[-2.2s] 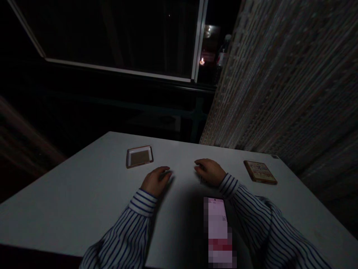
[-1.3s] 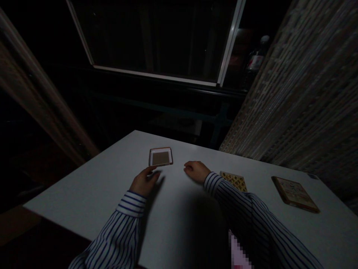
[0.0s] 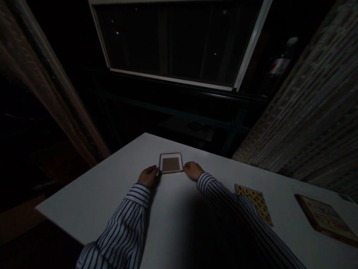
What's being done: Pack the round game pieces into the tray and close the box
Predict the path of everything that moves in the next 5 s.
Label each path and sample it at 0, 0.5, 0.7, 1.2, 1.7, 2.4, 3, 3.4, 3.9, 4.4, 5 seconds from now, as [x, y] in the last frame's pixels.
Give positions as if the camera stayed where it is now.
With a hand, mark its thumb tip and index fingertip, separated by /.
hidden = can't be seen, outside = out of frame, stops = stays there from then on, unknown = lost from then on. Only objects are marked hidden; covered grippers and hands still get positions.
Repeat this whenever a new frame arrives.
printed Chinese chess box lid: [171, 163] [171, 163] [171, 163] [173, 162] [181, 159] [204, 160] [226, 168] [233, 172] [249, 176] [258, 181] [258, 186]
left hand: [159, 168]/[157, 166] [160, 169]/[159, 167] [160, 169]/[161, 168] [163, 168]/[162, 166] [170, 165]/[168, 162] [192, 165]/[189, 160] [212, 169]/[207, 164] [225, 176]/[214, 164] [240, 178]/[231, 169] [251, 175]/[244, 163] [254, 171]/[251, 164]
right hand: [184, 167]/[184, 172] [182, 167]/[182, 171] [182, 168]/[181, 171] [185, 168]/[183, 170] [196, 164]/[192, 162] [220, 167]/[216, 162] [244, 183]/[239, 169] [253, 185]/[248, 172] [273, 183]/[264, 173] [281, 181]/[270, 174] [278, 182]/[269, 169]

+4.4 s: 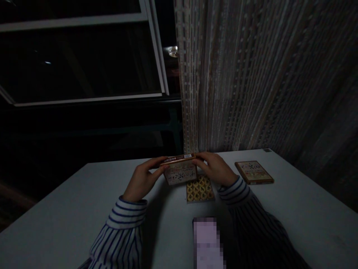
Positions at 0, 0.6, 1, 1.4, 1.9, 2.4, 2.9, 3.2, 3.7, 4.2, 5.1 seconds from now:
printed Chinese chess box lid: [180, 170] [182, 174] [184, 172] [182, 172] [183, 173] [184, 175] [184, 175] [180, 172] [179, 169] [180, 168] [183, 171]
left hand: [168, 166]/[168, 158] [172, 162]/[175, 156] [177, 174]/[174, 152] [173, 164]/[175, 154] [172, 165]/[173, 157] [181, 170]/[184, 162] [178, 170]/[182, 164] [172, 167]/[174, 162] [169, 166]/[171, 161] [168, 166]/[169, 161] [174, 169]/[174, 157]
right hand: [194, 161]/[190, 158] [194, 163]/[189, 155] [196, 158]/[190, 153] [196, 160]/[192, 152] [194, 165]/[193, 150] [191, 171]/[187, 162] [191, 171]/[185, 163] [194, 171]/[189, 163] [197, 169]/[192, 163] [197, 168]/[193, 161] [197, 170]/[194, 164]

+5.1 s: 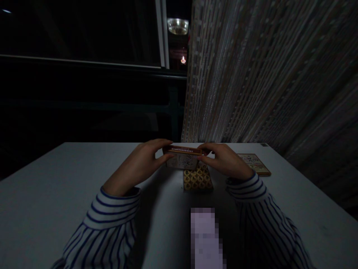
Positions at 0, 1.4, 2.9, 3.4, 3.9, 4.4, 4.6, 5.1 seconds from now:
printed Chinese chess box lid: [183, 158] [181, 156] [187, 153] [186, 150] [196, 144] [190, 137] [188, 133] [190, 132]
left hand: [173, 155]/[174, 142] [174, 153]/[176, 146] [175, 147]/[175, 135] [171, 143]/[170, 130] [179, 150]/[174, 134] [177, 145]/[174, 136] [174, 142]/[172, 133] [176, 139]/[173, 131]
right hand: [200, 158]/[196, 151] [198, 159]/[194, 147] [204, 150]/[203, 133] [203, 151]/[198, 139] [211, 146]/[207, 137] [212, 147]/[212, 131] [208, 154]/[208, 132] [209, 153]/[206, 134]

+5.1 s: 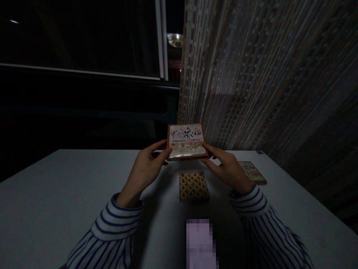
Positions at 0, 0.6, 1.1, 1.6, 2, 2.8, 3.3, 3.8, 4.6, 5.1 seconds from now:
printed Chinese chess box lid: [187, 141] [189, 141] [190, 146] [191, 151] [191, 150] [193, 156] [192, 159] [192, 161] [192, 164] [192, 165]
left hand: [173, 148]/[170, 140] [176, 157]/[176, 141] [175, 156]/[175, 144] [176, 156]/[174, 145] [176, 154]/[176, 145] [180, 155]/[180, 150] [181, 157]/[181, 153] [181, 159]/[181, 155] [181, 161]/[182, 158] [182, 161]/[183, 158]
right hand: [205, 162]/[202, 143] [208, 160]/[205, 142] [210, 158]/[207, 144] [212, 159]/[208, 148] [212, 156]/[207, 146] [208, 156]/[204, 148] [207, 157]/[203, 150] [207, 159]/[203, 153] [207, 161]/[203, 156] [207, 162]/[203, 158]

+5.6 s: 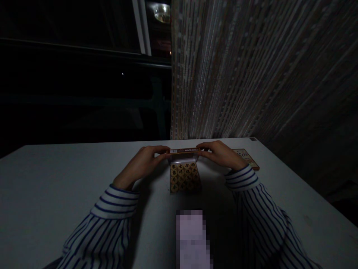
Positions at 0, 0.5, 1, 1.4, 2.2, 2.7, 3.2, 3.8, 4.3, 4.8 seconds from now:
printed Chinese chess box lid: [183, 156] [183, 156] [184, 157] [184, 157] [184, 161] [185, 164] [185, 166] [184, 169] stops
left hand: [171, 154]/[173, 151] [171, 155]/[173, 152] [171, 156]/[173, 155] [171, 157]/[174, 154] [171, 163]/[173, 160] [171, 167]/[173, 163] [171, 171]/[174, 167] [170, 177]/[173, 169] [171, 182]/[174, 172] [170, 184]/[173, 174]
right hand: [199, 154]/[195, 150] [199, 155]/[196, 151] [200, 156]/[196, 153] [200, 158]/[196, 153] [201, 161]/[197, 156] [202, 164]/[198, 157] [202, 167]/[198, 160] [204, 172]/[198, 164] [204, 176]/[199, 167] [204, 179]/[199, 171]

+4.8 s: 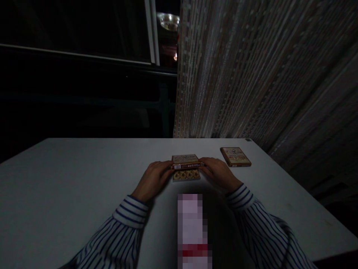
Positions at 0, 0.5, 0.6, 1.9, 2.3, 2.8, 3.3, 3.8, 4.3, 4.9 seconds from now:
left hand: [174, 171]/[176, 164] [173, 173]/[176, 166] [173, 174]/[176, 167] [174, 177]/[177, 171] [175, 178]/[177, 170] [176, 178]/[178, 173] [175, 178]/[178, 174] [176, 179]/[178, 175] stops
right hand: [201, 168]/[198, 162] [201, 170]/[198, 164] [201, 171]/[199, 165] [200, 175]/[199, 169] [201, 176]/[199, 170] [201, 178]/[199, 172] [202, 179]/[199, 173] [201, 180]/[199, 174] stops

